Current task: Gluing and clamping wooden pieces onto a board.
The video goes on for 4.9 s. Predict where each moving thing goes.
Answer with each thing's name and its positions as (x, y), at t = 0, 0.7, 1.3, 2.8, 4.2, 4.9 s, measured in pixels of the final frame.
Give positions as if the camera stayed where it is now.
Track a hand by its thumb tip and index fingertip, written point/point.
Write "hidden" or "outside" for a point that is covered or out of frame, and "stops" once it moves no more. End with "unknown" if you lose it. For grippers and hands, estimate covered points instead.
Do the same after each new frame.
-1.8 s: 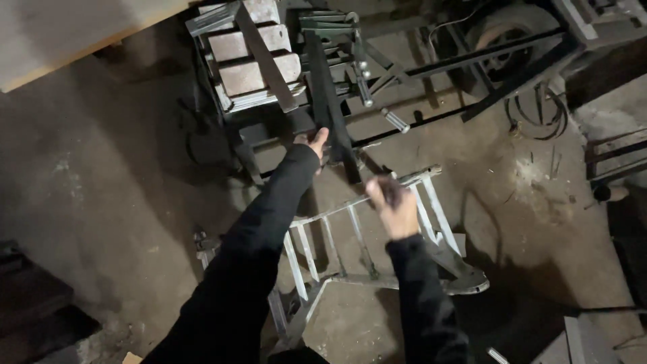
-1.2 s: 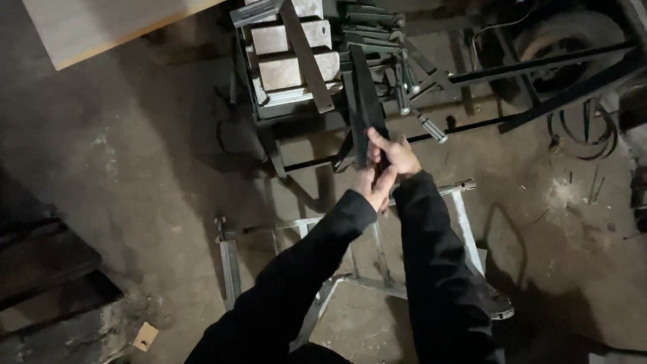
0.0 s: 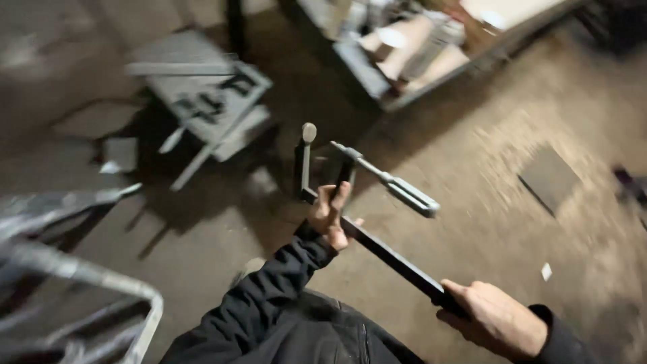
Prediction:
metal F-clamp with green arm and silver handle: (356, 229) (483, 261) outside (612, 93) (620, 88) (615, 89)
left hand: (357, 219)/(347, 185) (463, 277)/(492, 233) (615, 208)/(630, 163) (585, 143)/(587, 119) (590, 139)/(593, 114) (584, 148)/(569, 111)
right hand: (439, 319)/(441, 304) outside outside outside/(621, 123) outside/(626, 120) outside/(644, 112)

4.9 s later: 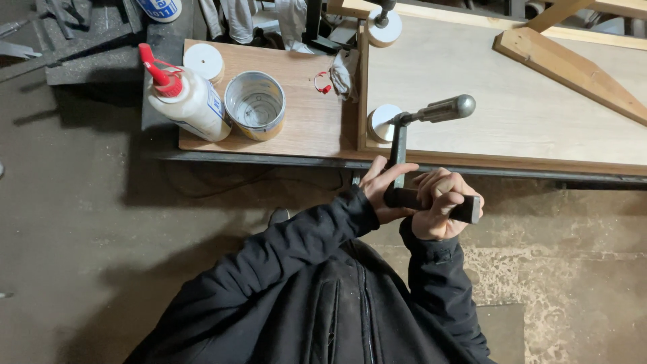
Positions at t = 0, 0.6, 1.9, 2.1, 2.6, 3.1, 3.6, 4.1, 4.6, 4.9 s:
metal F-clamp with green arm and silver handle: (398, 158) (398, 156) (409, 155) (402, 145) (408, 150) (415, 161) (416, 159) (422, 160) (417, 154) (417, 156)
left hand: (413, 215)/(414, 167) (412, 212)/(413, 163) (416, 194)/(420, 177) (409, 188)/(412, 166) (383, 172)/(389, 160) (384, 186)/(387, 164) stops
right hand: (456, 201)/(434, 203) (462, 200)/(438, 202) (469, 193)/(458, 186) (464, 126)/(496, 88) (447, 103)/(470, 78) (462, 123)/(471, 98) (452, 125)/(487, 96) (476, 131)/(477, 109) (455, 151)/(469, 107) (431, 103)/(439, 123)

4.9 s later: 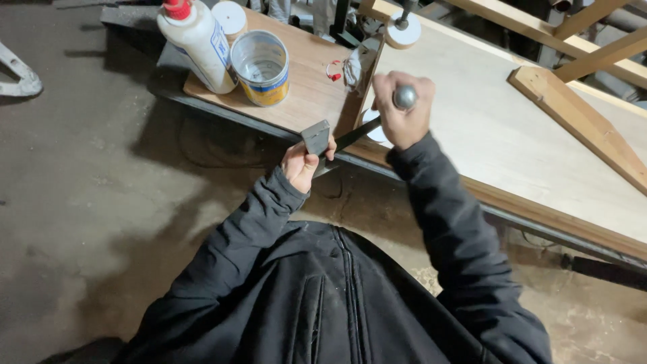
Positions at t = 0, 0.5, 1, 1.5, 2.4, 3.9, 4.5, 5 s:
metal F-clamp with green arm and silver handle: (351, 136) (349, 138) (351, 135) (353, 137) (353, 142) (362, 148) stops
left hand: (312, 157)/(329, 147) (312, 156)/(331, 145) (316, 157)/(333, 143) (319, 159)/(336, 138) (319, 168)/(337, 146) (333, 173)/(345, 161) stops
right hand: (367, 80)/(378, 108) (368, 91)/(386, 112) (370, 99)/(393, 112) (382, 104)/(400, 112) (389, 78)/(385, 108) (409, 87)/(404, 118) (403, 93)/(404, 124) (390, 115)/(406, 129)

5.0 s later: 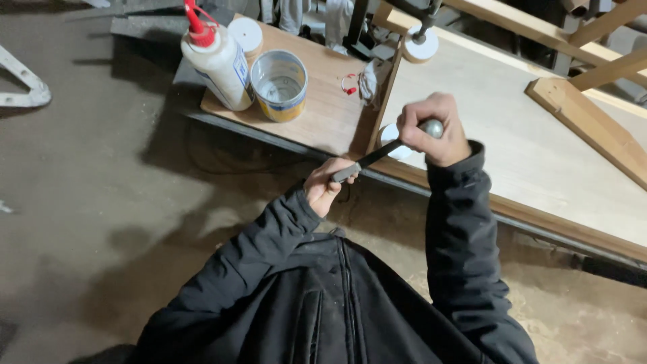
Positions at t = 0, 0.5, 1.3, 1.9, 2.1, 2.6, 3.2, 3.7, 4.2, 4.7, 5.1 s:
metal F-clamp with green arm and silver handle: (373, 157) (370, 160) (384, 175) stops
small white rag: (368, 81) (368, 81) (368, 81) (368, 81) (368, 81) (368, 81) (375, 102) (386, 118) (246, 208) (246, 189) (279, 205)
left hand: (342, 183)/(354, 170) (339, 186)/(356, 168) (325, 245)/(322, 234) (316, 256)/(319, 264) (274, 236)/(277, 238) (320, 175)/(322, 165) (368, 107)/(371, 92) (364, 100)/(362, 97) (255, 161)/(254, 159) (258, 202)/(277, 180) (267, 195)/(271, 192)
right hand: (402, 128)/(417, 140) (427, 100)/(420, 125) (397, 261)/(398, 265) (384, 276)/(388, 279) (352, 278)/(356, 280) (300, 257)/(305, 258) (348, 292)/(353, 295) (352, 298)/(357, 304) (284, 229)/(308, 190) (251, 203)/(256, 196) (299, 222)/(308, 214)

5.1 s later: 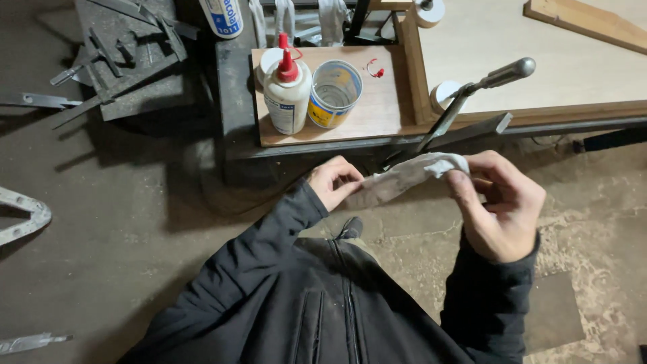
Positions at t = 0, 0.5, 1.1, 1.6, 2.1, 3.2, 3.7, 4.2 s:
small white rag: (409, 175) (356, 188) (403, 161) (405, 147) (374, 161) (350, 174) (335, 113) (376, 91)
left hand: (358, 186)/(359, 182) (360, 178)/(365, 164) (343, 155)/(372, 171) (366, 188)/(370, 180) (363, 174)/(359, 168) (340, 178)/(348, 166) (310, 199)/(313, 190) (304, 207)/(309, 203)
right hand: (452, 173)/(454, 164) (361, 212)/(374, 184) (419, 167)/(417, 159) (416, 146)/(422, 133) (389, 159)/(389, 144) (344, 192)/(355, 167) (342, 109)/(343, 105) (365, 106)/(371, 94)

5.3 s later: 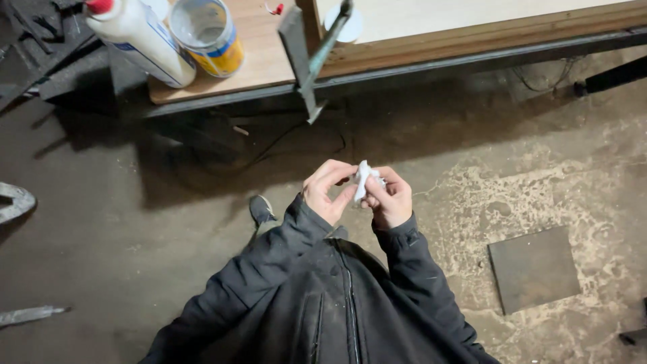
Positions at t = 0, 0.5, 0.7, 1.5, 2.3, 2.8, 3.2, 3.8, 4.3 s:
small white rag: (366, 181) (386, 178) (363, 141) (279, 100) (314, 86) (377, 77) (452, 71) (544, 68) (619, 50)
left hand: (355, 188)/(356, 169) (361, 189)/(360, 178) (329, 195)/(327, 180) (244, 191)/(245, 181) (278, 179)/(278, 169) (328, 170)/(325, 160) (380, 151)/(378, 144) (471, 131)/(469, 128) (531, 132)/(527, 129)
right hand: (371, 180)/(367, 175) (392, 181)/(397, 173) (364, 143)/(370, 137) (271, 93)/(280, 98) (313, 77)/(323, 84) (378, 71)/(387, 76) (452, 65)/(461, 69) (542, 65)/(552, 63) (616, 47)/(628, 45)

